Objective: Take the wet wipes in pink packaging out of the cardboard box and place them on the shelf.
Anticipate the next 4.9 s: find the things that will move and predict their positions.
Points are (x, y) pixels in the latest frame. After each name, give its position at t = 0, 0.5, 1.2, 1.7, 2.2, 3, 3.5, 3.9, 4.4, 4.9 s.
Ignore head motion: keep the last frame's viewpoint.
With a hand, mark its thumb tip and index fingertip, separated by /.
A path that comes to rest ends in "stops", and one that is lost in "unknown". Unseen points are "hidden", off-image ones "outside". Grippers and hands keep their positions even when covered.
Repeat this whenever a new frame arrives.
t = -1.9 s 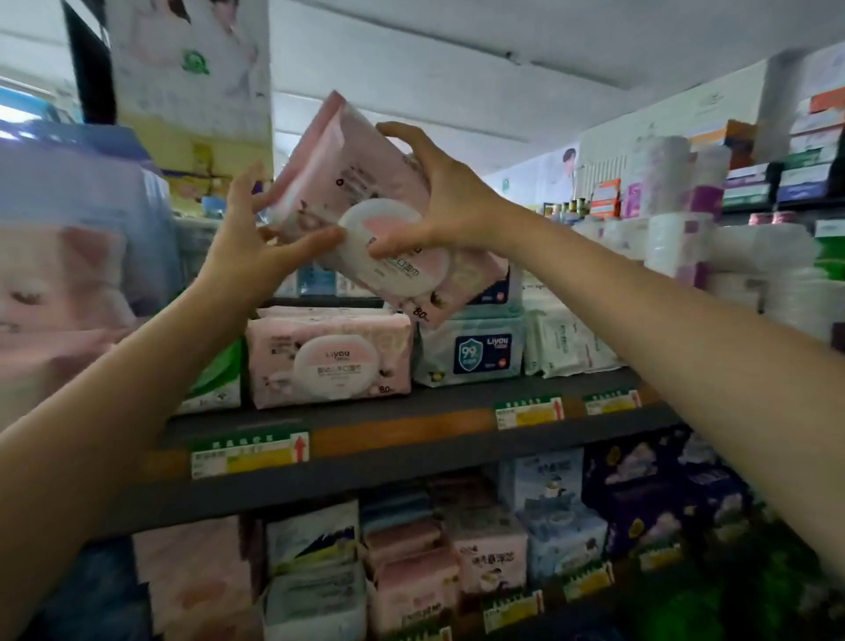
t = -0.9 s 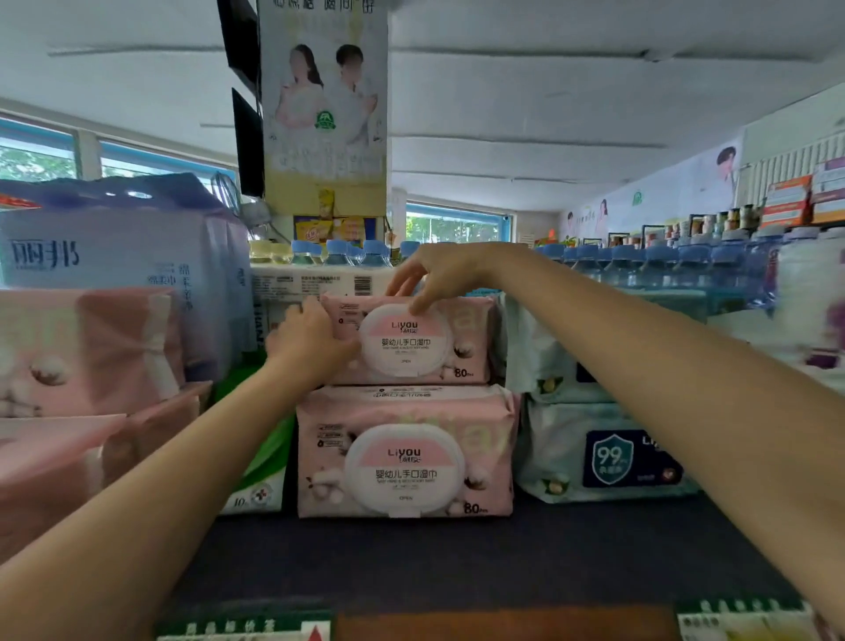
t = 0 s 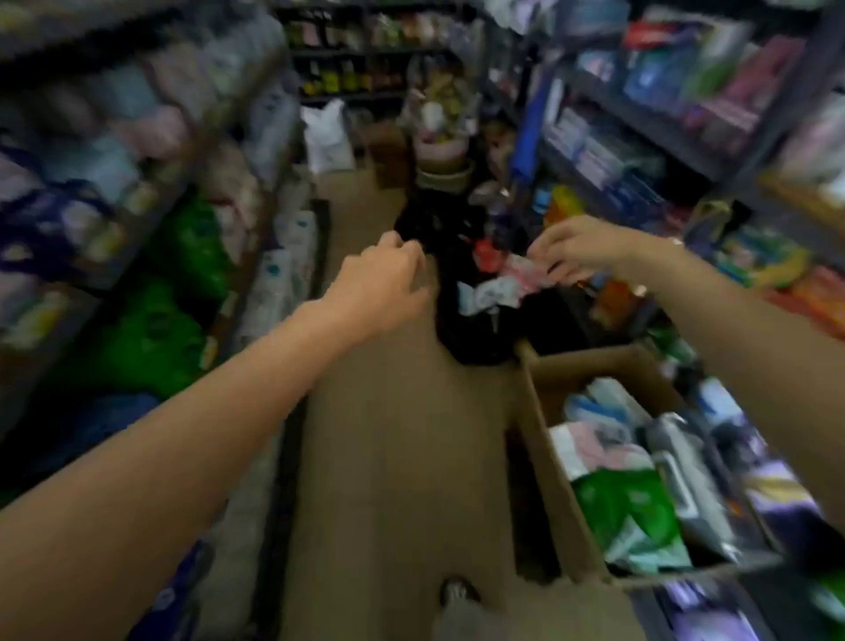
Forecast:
green wipes pouch: (640, 513) (640, 513) (672, 440) (607, 330) outside hidden hidden hidden hidden hidden
green wipes pouch: (601, 515) (601, 515) (601, 524) (523, 384) outside hidden hidden hidden hidden hidden
left hand: (427, 289)/(419, 261) (579, 437)/(579, 427) (597, 481)/(599, 470) (518, 377)/(515, 369) outside unknown
right hand: (539, 253)/(529, 264) (642, 497)/(643, 488) (657, 437)/(659, 429) (601, 331)/(584, 324) outside unknown

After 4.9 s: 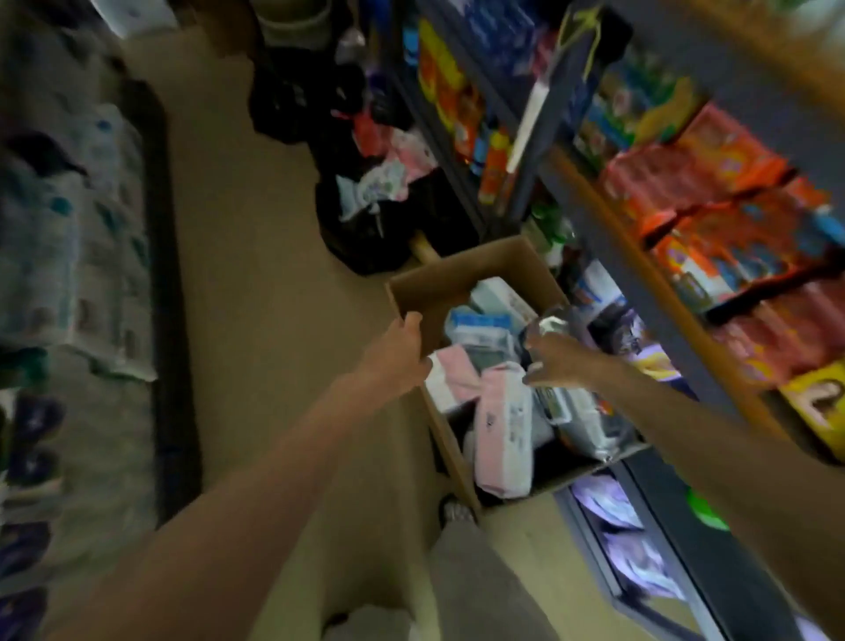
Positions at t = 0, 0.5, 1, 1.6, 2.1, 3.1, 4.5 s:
pink wet wipes pack: (504, 430) (502, 425) (521, 365) (492, 308) (496, 361) (46, 232) hidden
left hand: (425, 359)/(416, 316) (440, 399)/(426, 365) (455, 337)/(428, 309) (482, 325)/(480, 318) (453, 345)/(458, 337) (112, 326)/outside unknown
right hand: (519, 385)/(533, 361) (468, 417)/(505, 363) (501, 348)/(524, 302) (505, 273)/(514, 243) (479, 355)/(474, 311) outside unknown

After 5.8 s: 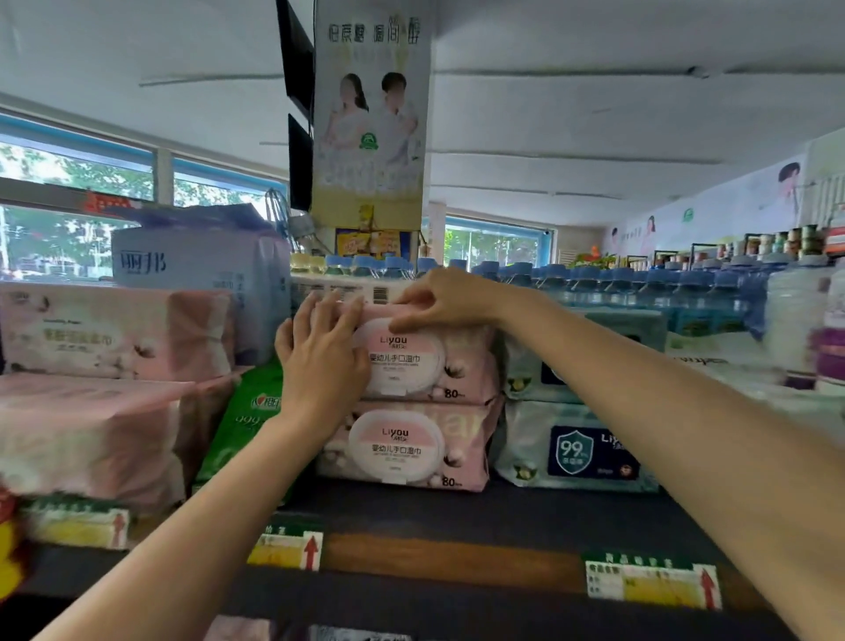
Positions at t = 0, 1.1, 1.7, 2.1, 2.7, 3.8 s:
pink wet wipes pack: (412, 357) hidden hidden hidden hidden (368, 360)

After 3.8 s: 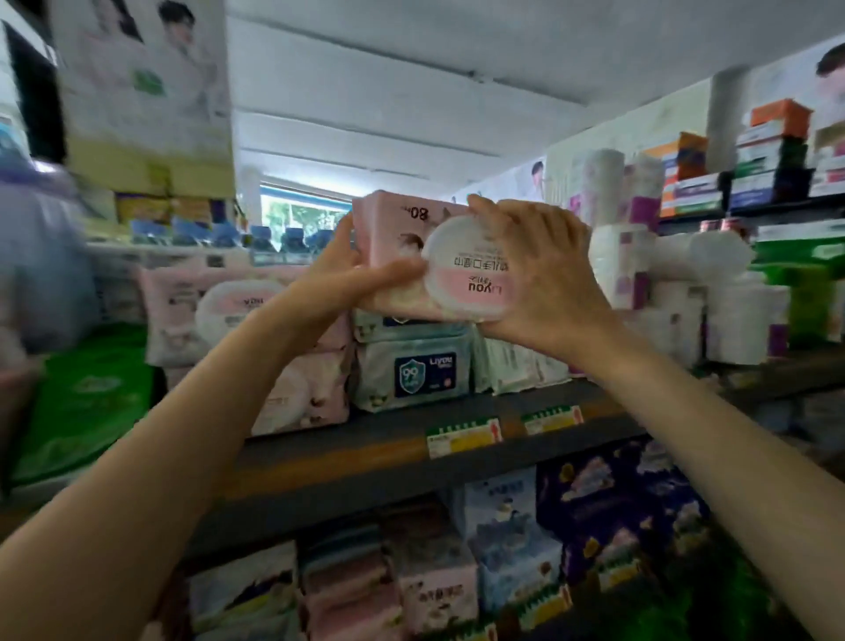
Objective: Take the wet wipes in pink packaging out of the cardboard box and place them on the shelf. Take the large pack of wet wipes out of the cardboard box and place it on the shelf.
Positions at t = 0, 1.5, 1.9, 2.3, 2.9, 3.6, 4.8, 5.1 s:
pink wet wipes pack: (442, 259) (283, 323) (276, 381) (279, 415) (268, 413) hidden hidden hidden
left hand: (436, 275)/(397, 222) (252, 390)/(257, 255) (204, 451)/(228, 319) (245, 436)/(281, 360) (299, 444)/(314, 344) unknown
right hand: (463, 313)/(476, 203) (292, 380)/(236, 289) (236, 447)/(185, 370) (329, 391)/(318, 361) (301, 402)/(301, 350) unknown

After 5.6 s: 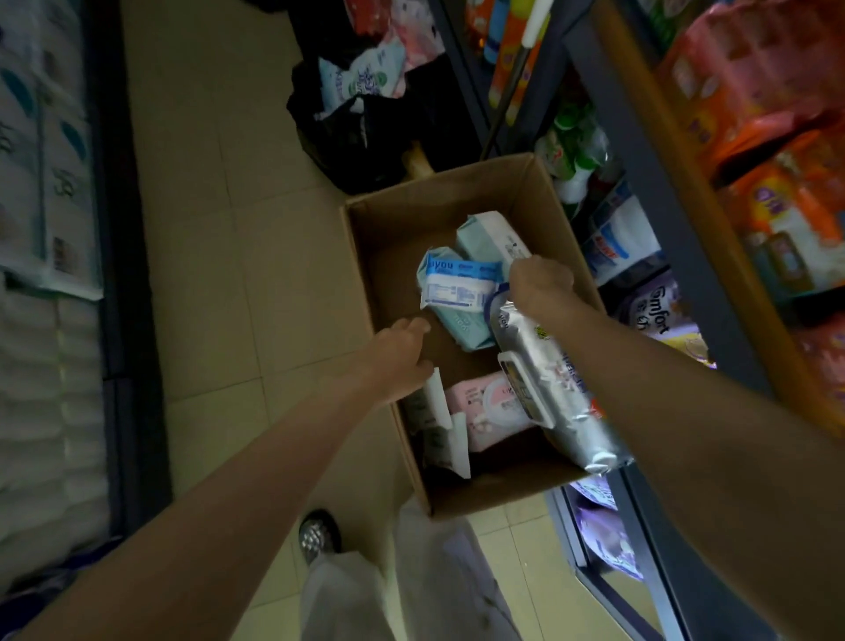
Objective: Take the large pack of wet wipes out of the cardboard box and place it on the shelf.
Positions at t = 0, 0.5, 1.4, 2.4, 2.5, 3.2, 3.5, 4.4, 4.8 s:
large silver and purple wet wipes pack: (554, 381) (508, 190) hidden hidden hidden hidden hidden hidden hidden
left hand: (429, 355)/(429, 317) (474, 288)/(439, 221) unknown
right hand: (519, 276)/(524, 267) (540, 60)/(593, 93) unknown

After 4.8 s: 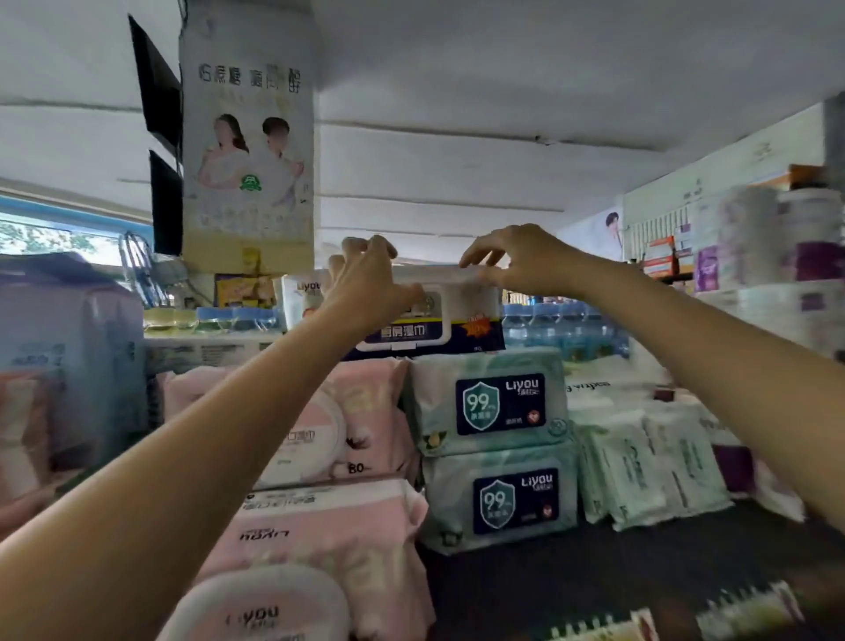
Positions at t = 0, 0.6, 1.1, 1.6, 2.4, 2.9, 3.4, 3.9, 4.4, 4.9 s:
small white wipes packets: hidden hidden hidden hidden hidden hidden hidden outside (636, 458) (689, 385)
small blue and white wipes packet: hidden hidden hidden hidden hidden hidden hidden hidden (673, 599) (654, 410)

